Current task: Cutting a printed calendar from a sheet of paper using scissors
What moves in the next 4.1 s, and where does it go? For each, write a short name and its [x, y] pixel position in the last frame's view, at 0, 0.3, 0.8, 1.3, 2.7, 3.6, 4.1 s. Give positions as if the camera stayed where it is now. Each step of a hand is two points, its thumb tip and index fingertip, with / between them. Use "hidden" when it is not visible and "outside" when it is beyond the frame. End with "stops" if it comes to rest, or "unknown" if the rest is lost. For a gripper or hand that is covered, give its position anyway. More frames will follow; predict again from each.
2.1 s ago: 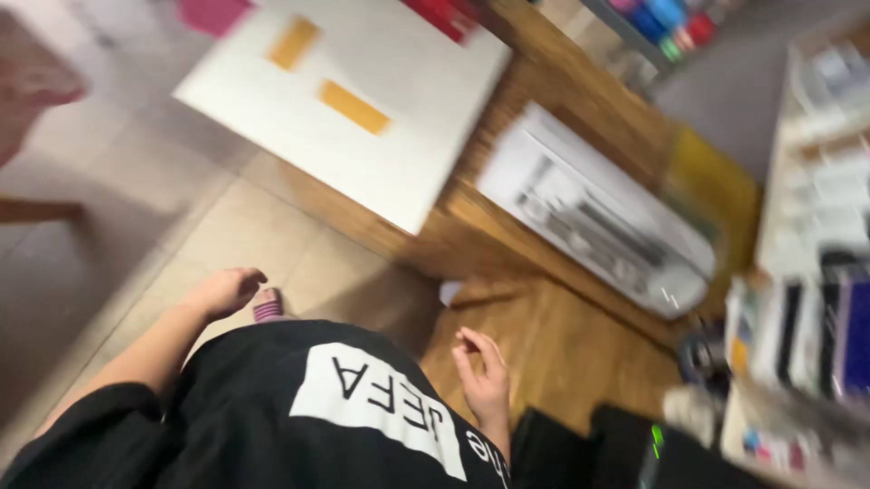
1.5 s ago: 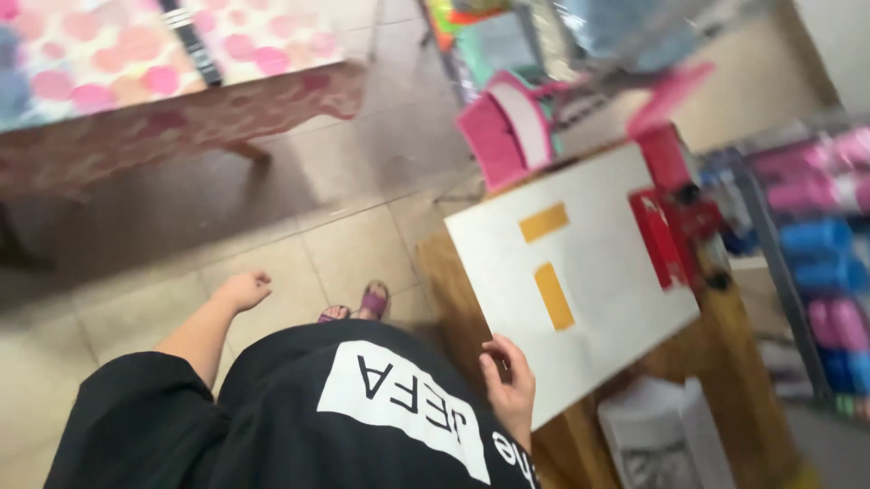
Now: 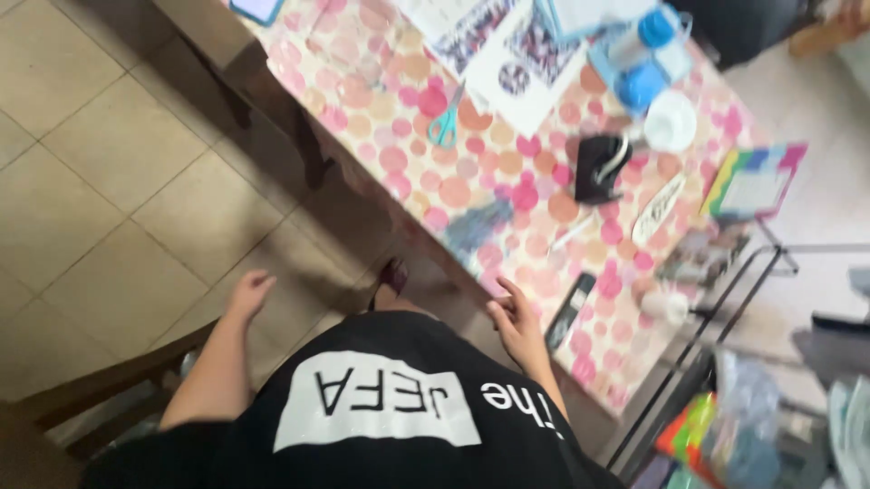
clear plastic container: [348, 45] [348, 45] [370, 1] outside hidden hidden hidden
wooden slat-back chair: [231, 68] [231, 68] [231, 68] [231, 68] [93, 0] [118, 100] [131, 151]
left hand: [275, 271]/[266, 265] [187, 235]/[163, 234] outside outside outside unknown
right hand: [491, 304]/[500, 277] [416, 163]/[417, 131] [360, 63]/[381, 68] outside [396, 218]/[413, 209] [442, 181]/[455, 173] [435, 136]/[448, 132]

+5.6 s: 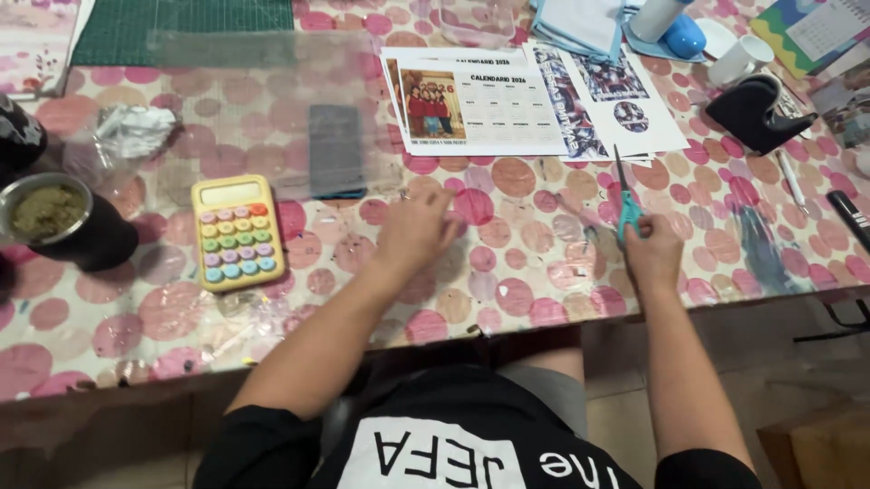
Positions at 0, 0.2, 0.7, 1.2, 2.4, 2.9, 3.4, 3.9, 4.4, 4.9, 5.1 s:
turquoise-handled scissors: [627, 201] [637, 207] [629, 209] [548, 144] [619, 114] [645, 113] [600, 129] [517, 189] [527, 178] [535, 189] [534, 196]
printed 2026 calendar sheet: [481, 110] [481, 110] [481, 110] [474, 112] [388, 99] [397, 105] [408, 48] [353, 51] [362, 24] [381, 46] [377, 54]
left hand: [458, 224]/[455, 195] [474, 237]/[475, 206] [455, 225]/[450, 196] [439, 151]/[412, 135] [449, 181]/[445, 184] [432, 181]/[427, 178] [407, 136]/[384, 111] [353, 126]/[320, 103] [383, 139]/[356, 122] [408, 157]/[363, 125] [409, 162]/[366, 133]
right hand: [628, 226]/[639, 222] [631, 228]/[643, 223] [610, 230]/[631, 230] [540, 167]/[549, 147] [548, 145]/[591, 111] [570, 128]/[616, 103] [550, 153]/[561, 134] [521, 225]/[503, 233] [518, 216]/[510, 225] [525, 230]/[518, 238] [523, 239]/[516, 247]

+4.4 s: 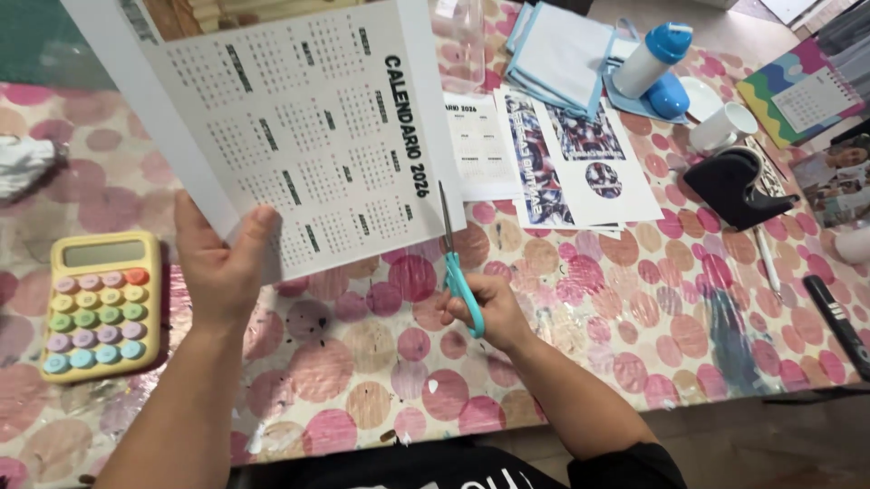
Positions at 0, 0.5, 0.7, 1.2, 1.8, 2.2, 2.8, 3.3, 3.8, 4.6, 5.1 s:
turquoise-handled scissors: [453, 261] [458, 276] [458, 283] [452, 288] [452, 288] [453, 288] [460, 288] [469, 286] [474, 283] [482, 281] [482, 284]
printed 2026 calendar sheet: [272, 61] [294, 95] [286, 108] [277, 109] [280, 111] [281, 110] [302, 120] [323, 135] [333, 138] [357, 147] [342, 140]
left hand: [266, 210]/[231, 187] [292, 237]/[230, 198] [290, 245]/[230, 209] [280, 248]/[216, 201] [277, 250]/[211, 206] [278, 253]/[211, 205] [293, 259]/[229, 209] [309, 267]/[261, 219] [317, 274]/[271, 224] [325, 279]/[285, 231] [312, 272]/[271, 231]
right hand: [442, 302]/[437, 306] [447, 320]/[443, 324] [445, 329]/[441, 333] [450, 335]/[439, 333] [445, 335]/[441, 339] [440, 333]/[446, 341] [444, 329]/[451, 342] [438, 324]/[444, 344] [440, 324]/[446, 339] [447, 325]/[451, 328] [483, 327]/[466, 343]

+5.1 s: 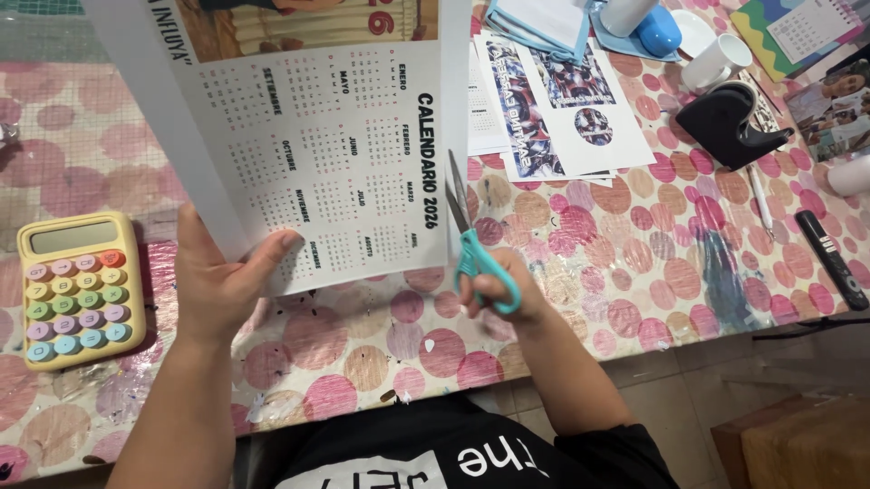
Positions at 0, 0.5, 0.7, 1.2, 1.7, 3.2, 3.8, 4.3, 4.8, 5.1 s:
turquoise-handled scissors: [469, 239] [484, 223] [493, 226] [494, 227] [500, 228] [521, 221] [537, 218] [543, 215] [555, 209] [554, 210]
printed 2026 calendar sheet: [302, 88] [366, 116] [370, 127] [364, 125] [374, 136] [396, 157] [410, 174] [419, 183] [426, 189] [428, 192]
left hand: [291, 237]/[241, 196] [333, 255]/[295, 206] [333, 262]/[302, 215] [335, 265]/[305, 215] [338, 268]/[307, 218] [351, 291]/[325, 223] [361, 298]/[344, 235] [363, 302]/[344, 245] [365, 307]/[350, 246] [366, 308]/[351, 244]
right hand: [472, 281]/[458, 299] [452, 265]/[463, 270] [457, 268]/[466, 263] [459, 267]/[467, 267] [462, 268]/[468, 267] [479, 257]/[476, 243] [495, 250]/[494, 256] [500, 244]/[499, 241] [505, 244]/[506, 242] [506, 243]/[506, 239]

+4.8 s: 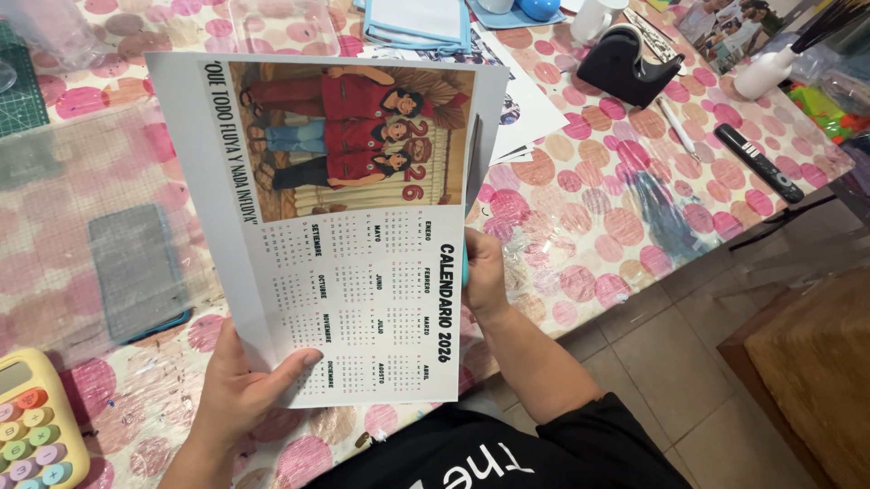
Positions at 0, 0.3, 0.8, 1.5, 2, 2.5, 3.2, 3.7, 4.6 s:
turquoise-handled scissors: [469, 204] [471, 204] [483, 193] [500, 156] [526, 136] [455, 192] [365, 260] stops
printed 2026 calendar sheet: [337, 224] [340, 227] [352, 235] [352, 228] [317, 222] [146, 203] [38, 206] [63, 216] [67, 219]
thin white paper strip: hidden hidden hidden [492, 77] [462, 137] [435, 191] stops
left hand: [310, 359]/[278, 304] [310, 360]/[279, 301] [316, 364]/[290, 309] [313, 349]/[285, 301] [334, 379]/[327, 309] [286, 269]/[312, 280] [190, 278]/[231, 326] [204, 291]/[239, 339] [206, 295]/[239, 345]
right hand: [434, 251]/[434, 250] [436, 250]/[434, 246] [442, 240]/[443, 230] [489, 183]/[468, 181] [448, 158]/[476, 115] [374, 230]/[401, 185] [360, 312]/[361, 311] [364, 315]/[362, 314] [366, 318]/[363, 315]

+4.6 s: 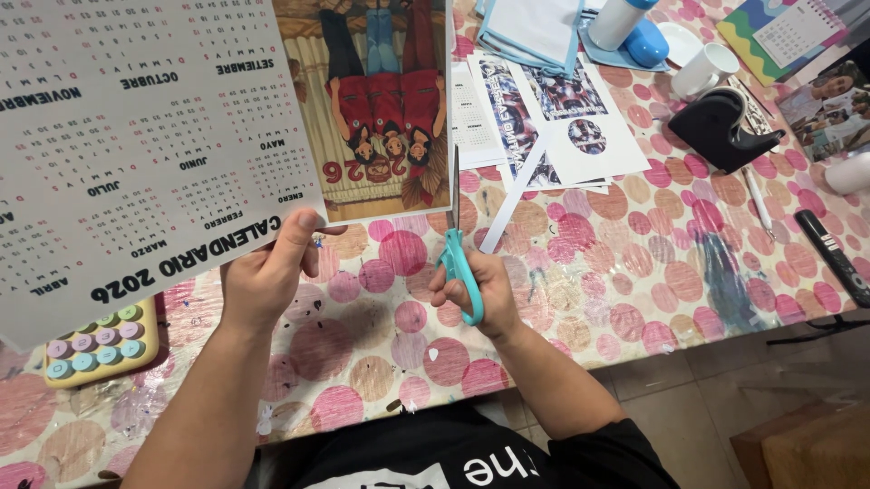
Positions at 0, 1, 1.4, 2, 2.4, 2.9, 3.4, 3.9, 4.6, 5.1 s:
turquoise-handled scissors: [454, 238] [453, 237] [453, 236] [464, 235] [471, 240] [472, 247] [487, 241] [496, 238] [507, 234] [529, 217]
printed 2026 calendar sheet: [224, 122] [222, 123] [221, 124] [244, 129] [251, 136] [253, 138] [278, 148] [291, 154] [298, 158] [323, 170]
left hand: [309, 223]/[320, 277] [308, 219]/[318, 276] [308, 220]/[318, 277] [324, 230]/[327, 289] [339, 231]/[338, 290] [341, 233]/[336, 293] [348, 242]/[340, 302] [356, 247]/[343, 305] [364, 256]/[349, 312] [378, 269]/[357, 320]
right hand: [441, 285]/[430, 284] [436, 280]/[431, 284] [432, 277]/[433, 287] [438, 270]/[440, 284] [441, 268]/[444, 280] [442, 267]/[445, 280] [453, 266]/[455, 273] [451, 267]/[460, 269] [465, 248]/[469, 263] [487, 241]/[485, 241]

